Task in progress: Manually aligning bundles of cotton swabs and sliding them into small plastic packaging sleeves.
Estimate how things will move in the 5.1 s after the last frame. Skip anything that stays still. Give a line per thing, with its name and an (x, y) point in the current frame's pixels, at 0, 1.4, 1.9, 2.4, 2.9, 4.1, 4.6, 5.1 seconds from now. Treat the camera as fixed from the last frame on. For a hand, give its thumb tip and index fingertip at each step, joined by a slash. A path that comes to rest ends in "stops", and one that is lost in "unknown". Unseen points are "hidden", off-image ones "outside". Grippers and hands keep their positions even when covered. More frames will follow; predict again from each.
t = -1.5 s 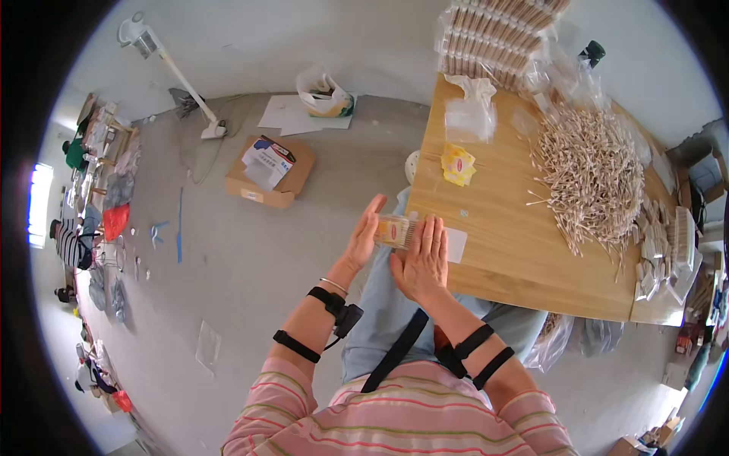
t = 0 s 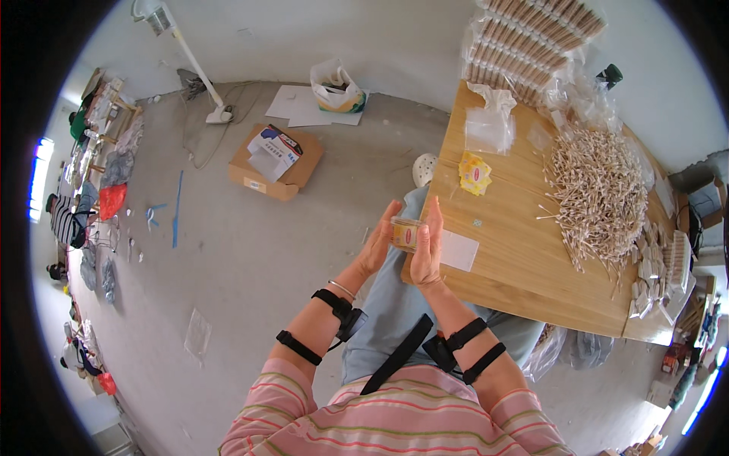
clear swab sleeve with yellow label: (406, 234) (404, 233) (408, 235) (387, 229) (393, 230) stops
bundle of cotton swabs: hidden hidden hidden hidden (525, 239) (529, 244) (499, 257) (496, 248)
right hand: (428, 219)/(437, 196) (414, 232)/(421, 197) (419, 221)/(426, 200) (514, 233)/(536, 226) (530, 256)/(534, 254) (539, 259)/(542, 254) (519, 265)/(525, 251) (512, 246)/(522, 229)

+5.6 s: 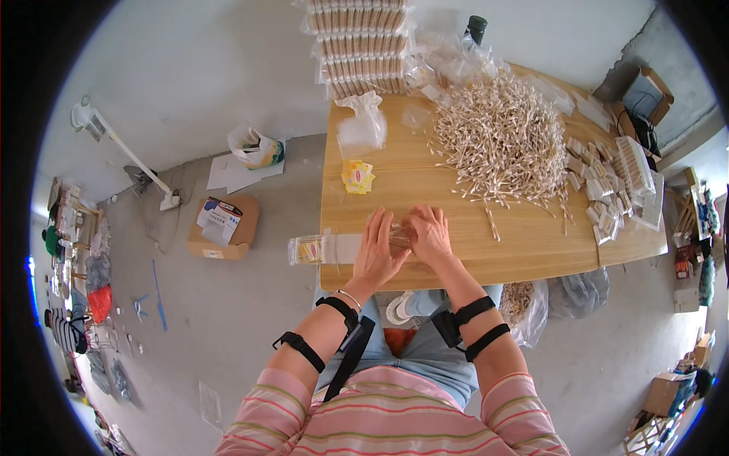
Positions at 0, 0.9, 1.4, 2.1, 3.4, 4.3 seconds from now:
bundle of cotton swabs: (400, 236) (407, 230) (397, 234) (393, 230) (386, 243) (383, 237)
left hand: (405, 250)/(393, 216) (418, 243)/(398, 203) (409, 255)/(384, 212) (418, 260)/(401, 215) (354, 215)/(362, 199) (353, 225)/(359, 207)
right hand: (411, 234)/(408, 222) (438, 237)/(437, 221) (417, 217)/(420, 201) (446, 220)/(447, 206) (377, 260)/(387, 224) (380, 250)/(390, 218)

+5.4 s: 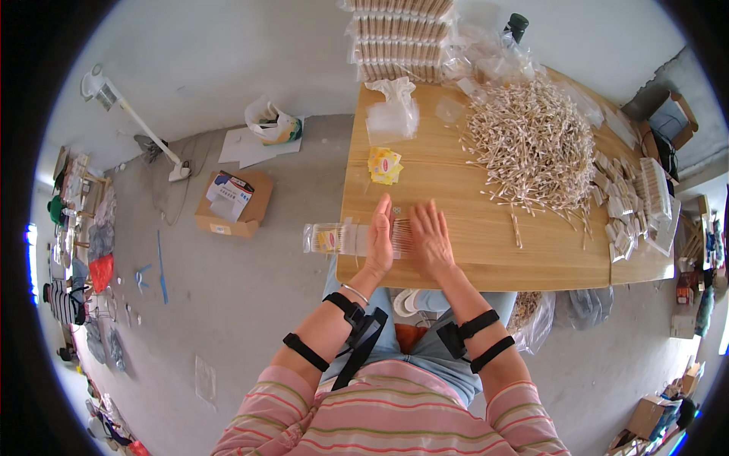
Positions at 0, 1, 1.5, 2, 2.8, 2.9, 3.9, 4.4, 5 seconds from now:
right hand: (404, 234)/(418, 204) (390, 267)/(398, 230) (410, 235)/(412, 204) (428, 223)/(428, 203) (423, 227)/(430, 204) (423, 227)/(429, 204) (427, 224)/(430, 204) (421, 234)/(422, 225) (410, 238)/(410, 231)

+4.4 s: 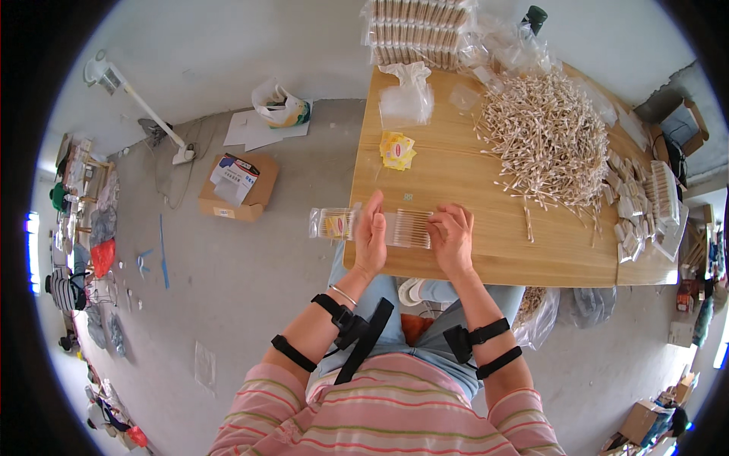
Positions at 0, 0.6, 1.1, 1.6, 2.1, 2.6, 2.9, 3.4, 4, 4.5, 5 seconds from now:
left hand: (378, 214)/(379, 192) (385, 220)/(381, 197) (383, 202)/(388, 184) (393, 211)/(394, 192) (379, 206)/(390, 189) (400, 248)/(396, 224) (405, 269)/(404, 241) (413, 271)/(405, 233) (416, 271)/(405, 229) (419, 265)/(403, 226) (412, 251)/(405, 218)
right hand: (432, 223)/(434, 214) (421, 226)/(421, 219) (423, 210)/(424, 196) (420, 212)/(418, 201) (402, 245)/(424, 209) (394, 257)/(422, 208) stops

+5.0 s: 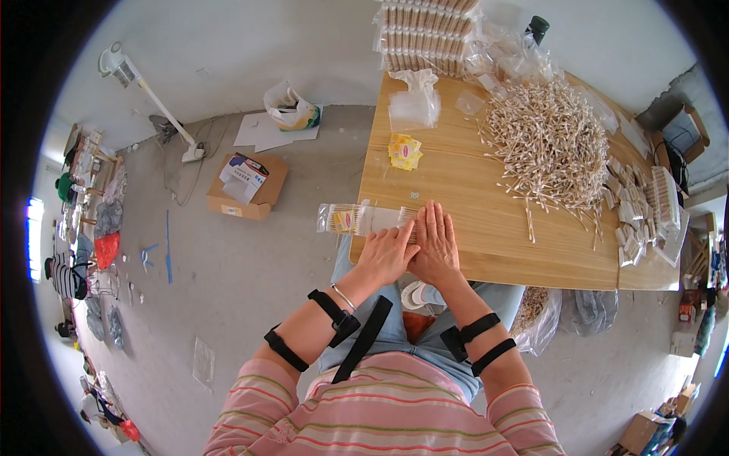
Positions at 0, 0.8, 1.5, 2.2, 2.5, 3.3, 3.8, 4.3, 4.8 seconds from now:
bundle of cotton swabs: (417, 223) (420, 224) (411, 228) (406, 230) (403, 228) (392, 226) stops
left hand: (416, 249)/(409, 217) (411, 240)/(408, 213) (404, 201)/(401, 197) (409, 222)/(411, 205) (395, 219)/(397, 198) (378, 218)/(380, 193) (370, 205)/(378, 189) stops
right hand: (406, 247)/(424, 209) (400, 252)/(425, 209) (389, 259)/(423, 210) (391, 255)/(416, 219) (388, 245)/(411, 214) (383, 241)/(402, 206) (381, 240)/(402, 205) (410, 224)/(416, 194) (403, 237)/(404, 207)

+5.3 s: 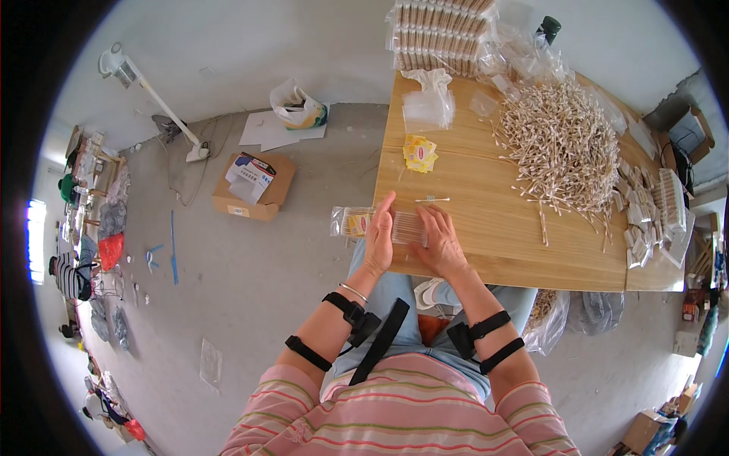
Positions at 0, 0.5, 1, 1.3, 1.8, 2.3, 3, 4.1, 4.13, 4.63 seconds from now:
clear swab sleeve with yellow label: (352, 222) (352, 222) (352, 222) (352, 222) (352, 222) (352, 222) (365, 225) stops
bundle of cotton swabs: (409, 227) (409, 229) (409, 228) (409, 228) (408, 229) (409, 230) (391, 227) (380, 225) (377, 224) (373, 223)
left hand: (384, 212)/(391, 194) (385, 214)/(391, 194) (384, 213)/(391, 195) (386, 212)/(392, 194) (388, 213)/(393, 196) (397, 215)/(394, 195) (350, 212)/(357, 202) (341, 213)/(353, 196) stops
right hand: (414, 246)/(420, 207) (426, 218)/(433, 197) (400, 251)/(420, 215) (395, 251)/(418, 216) (394, 255)/(417, 218) (392, 255)/(413, 218) (380, 258)/(401, 218) (406, 210)/(416, 188) (406, 210)/(415, 187) (383, 205)/(393, 182)

